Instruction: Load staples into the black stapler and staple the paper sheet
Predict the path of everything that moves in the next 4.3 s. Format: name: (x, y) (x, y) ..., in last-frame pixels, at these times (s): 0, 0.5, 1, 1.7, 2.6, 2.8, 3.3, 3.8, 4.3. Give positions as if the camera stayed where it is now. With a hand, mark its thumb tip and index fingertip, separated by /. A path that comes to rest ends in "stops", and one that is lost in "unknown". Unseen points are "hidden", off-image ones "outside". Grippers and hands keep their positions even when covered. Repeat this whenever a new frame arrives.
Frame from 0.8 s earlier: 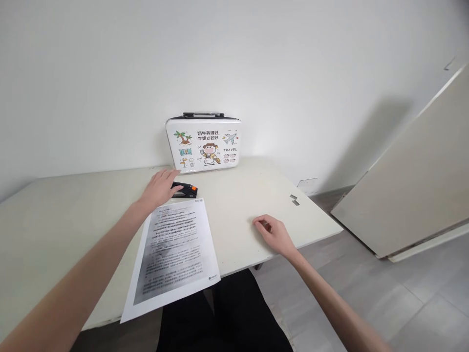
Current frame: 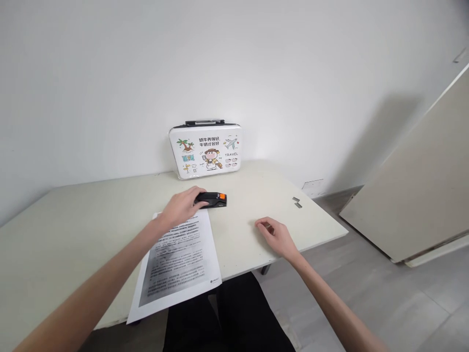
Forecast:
black stapler with orange button: (210, 199) (251, 228) stops
small strip of metal staples: hidden (188, 193) (188, 193) (188, 193) (188, 193) (188, 193) (187, 192) (196, 205) (221, 232)
left hand: (206, 201)/(206, 195) (249, 232)/(248, 225) (238, 239)/(232, 236) (235, 236)/(230, 236) (219, 242)/(215, 238) (215, 232)/(211, 220) (189, 196)/(188, 194) (199, 203)/(197, 204) (221, 231)/(222, 229)
right hand: (259, 224)/(256, 227) (266, 216)/(260, 220) stops

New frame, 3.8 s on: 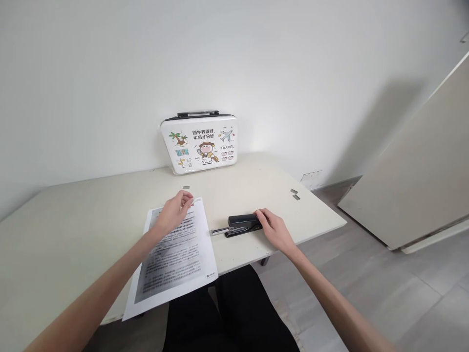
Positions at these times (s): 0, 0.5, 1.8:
small strip of metal staples: (190, 201) (214, 227) hidden
left hand: (193, 199)/(192, 200) (215, 226)/(217, 225) (219, 234)/(219, 233)

